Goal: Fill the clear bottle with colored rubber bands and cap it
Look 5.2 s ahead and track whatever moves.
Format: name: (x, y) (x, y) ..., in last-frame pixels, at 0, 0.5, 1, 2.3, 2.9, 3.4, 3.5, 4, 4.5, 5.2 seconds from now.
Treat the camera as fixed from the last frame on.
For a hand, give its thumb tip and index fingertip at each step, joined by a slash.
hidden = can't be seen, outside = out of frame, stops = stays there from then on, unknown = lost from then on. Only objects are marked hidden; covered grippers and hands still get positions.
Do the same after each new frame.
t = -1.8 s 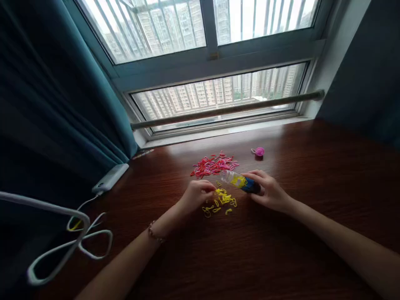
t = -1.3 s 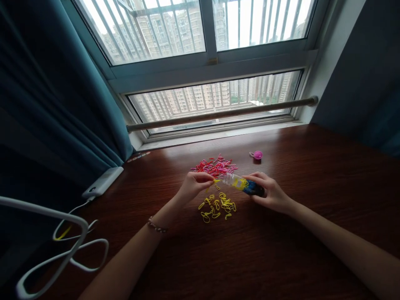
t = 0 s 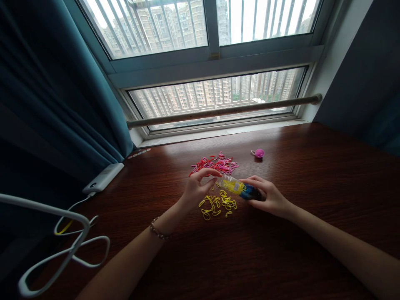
clear bottle: (241, 188) (245, 179) (243, 182) (239, 194) (240, 194) (238, 188) (238, 188) (236, 201) (232, 192) (196, 183)
left hand: (217, 179)/(221, 175) (214, 193)/(211, 179) (211, 213)/(210, 198) (221, 188)/(221, 187) (219, 186)/(220, 182) (216, 178)/(217, 172) (217, 179)/(218, 173) (228, 195)/(229, 185) (237, 209)/(239, 190) (199, 191)/(194, 180)
right hand: (249, 200)/(240, 182) (251, 193)/(246, 175) (250, 195)/(244, 178) (249, 206)/(239, 188) (249, 206)/(239, 188) (249, 202)/(240, 184) (249, 202)/(240, 184) (247, 212)/(235, 193) (244, 214)/(237, 190) (224, 208)/(219, 195)

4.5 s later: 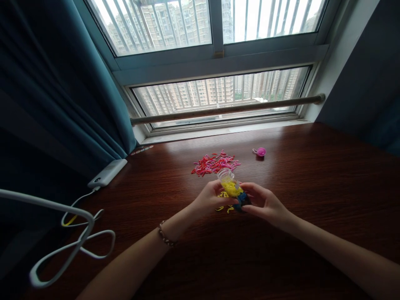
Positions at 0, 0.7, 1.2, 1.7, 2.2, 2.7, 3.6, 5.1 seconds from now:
clear bottle: (233, 188) (198, 179) (203, 184) (206, 187) (207, 189) (206, 188) (184, 177) (203, 187)
bunch of yellow rubber bands: hidden (223, 196) (218, 200) (222, 182) (215, 188) (212, 188) (182, 174) (209, 185)
left hand: (238, 204)/(240, 186) (201, 187)/(196, 177) (203, 191)/(202, 179) (204, 193)/(203, 181) (206, 196)/(204, 183) (205, 195)/(204, 182) (189, 182)/(188, 178) (207, 194)/(203, 182)
right hand: (245, 209)/(238, 186) (225, 204)/(220, 191) (225, 198)/(222, 202) (223, 184)/(222, 182) (221, 185)/(218, 188) (223, 192)/(217, 186) (218, 192)/(216, 179) (219, 183)/(213, 184)

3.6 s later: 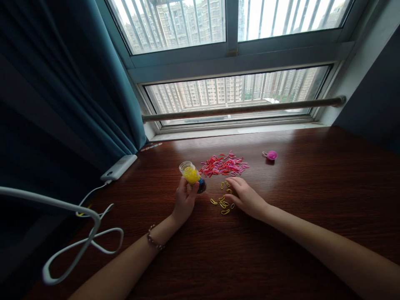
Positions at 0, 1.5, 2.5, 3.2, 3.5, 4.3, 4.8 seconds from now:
clear bottle: (193, 177) (212, 189) (204, 179) (201, 177) (202, 178) (209, 185) (209, 186)
bunch of yellow rubber bands: (191, 174) (217, 187) (205, 179) (202, 178) (203, 178) (213, 183) (213, 185)
left hand: (198, 183)/(196, 178) (215, 196)/(212, 184) (207, 188)/(203, 181) (205, 187)/(200, 180) (205, 187)/(201, 179) (213, 193)/(207, 181) (213, 195)/(208, 182)
right hand: (226, 195)/(224, 181) (229, 186)/(224, 187) (230, 206)/(230, 205) (215, 201)/(214, 204) (221, 196)/(219, 198) (222, 180)/(213, 182) (224, 187)/(215, 172)

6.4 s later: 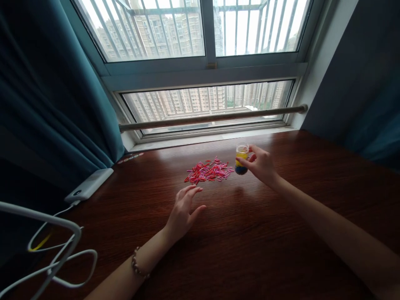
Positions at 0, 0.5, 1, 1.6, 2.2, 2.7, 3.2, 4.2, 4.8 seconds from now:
clear bottle: (241, 160) (252, 161) stops
bunch of yellow rubber bands: (242, 157) (254, 157) stops
pink rubber band: hidden hidden hidden hidden hidden (225, 182) (220, 188) (217, 208) (217, 208)
pink rubber band: hidden hidden hidden hidden hidden (190, 179) (191, 182) (211, 209) (211, 209)
left hand: (203, 205)/(201, 190) (202, 204)/(203, 192) (200, 202)/(203, 192) (186, 175)/(188, 172) (189, 179)/(193, 175) (190, 179)/(192, 178) (190, 183)/(189, 185) (209, 201)/(211, 202) (185, 177)/(186, 173)
right hand: (237, 158)/(245, 153) (249, 159)/(256, 156) (249, 161)/(260, 151) (224, 184)/(219, 184) (223, 187)/(217, 182) (226, 183)/(223, 183) (222, 187)/(220, 191) (226, 180)/(224, 179) (227, 177)/(223, 179)

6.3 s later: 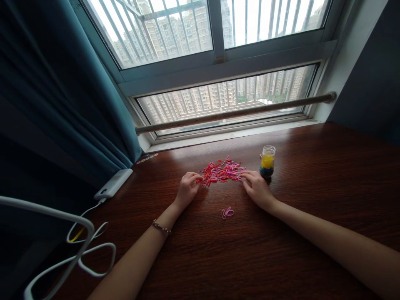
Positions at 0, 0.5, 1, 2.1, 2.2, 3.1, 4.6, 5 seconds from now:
left hand: (202, 181)/(204, 181) (224, 204)/(226, 207) (200, 179)/(200, 169) (210, 188)/(212, 187) (218, 197)/(221, 197) (200, 178)/(202, 176) (225, 209)/(231, 208) (203, 184)/(209, 186)
right hand: (242, 179)/(237, 177) (243, 182)/(236, 182) (245, 179)/(239, 179) (245, 179)/(240, 174) (248, 179)/(243, 171) (238, 188)/(232, 183) (244, 178)/(240, 177) (245, 179)/(240, 180)

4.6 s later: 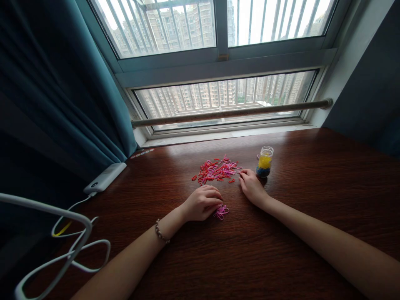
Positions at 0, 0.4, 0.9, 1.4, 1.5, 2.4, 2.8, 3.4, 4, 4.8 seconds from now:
left hand: (220, 207)/(227, 207) (199, 182)/(205, 184) (200, 182)/(205, 182) (200, 181)/(202, 182) (201, 181)/(204, 181) (223, 211)/(227, 212) (210, 186)/(214, 180) (211, 186)/(214, 177) (210, 185)/(211, 182) (210, 186)/(213, 179)
right hand: (240, 178)/(237, 176) (241, 178)/(236, 179) (241, 176)/(235, 175) (226, 202)/(222, 203) (224, 210)/(219, 210) (239, 181)/(236, 178) (233, 185)/(226, 185) (236, 179)/(229, 175) (237, 174)/(236, 172) (239, 173)/(235, 175)

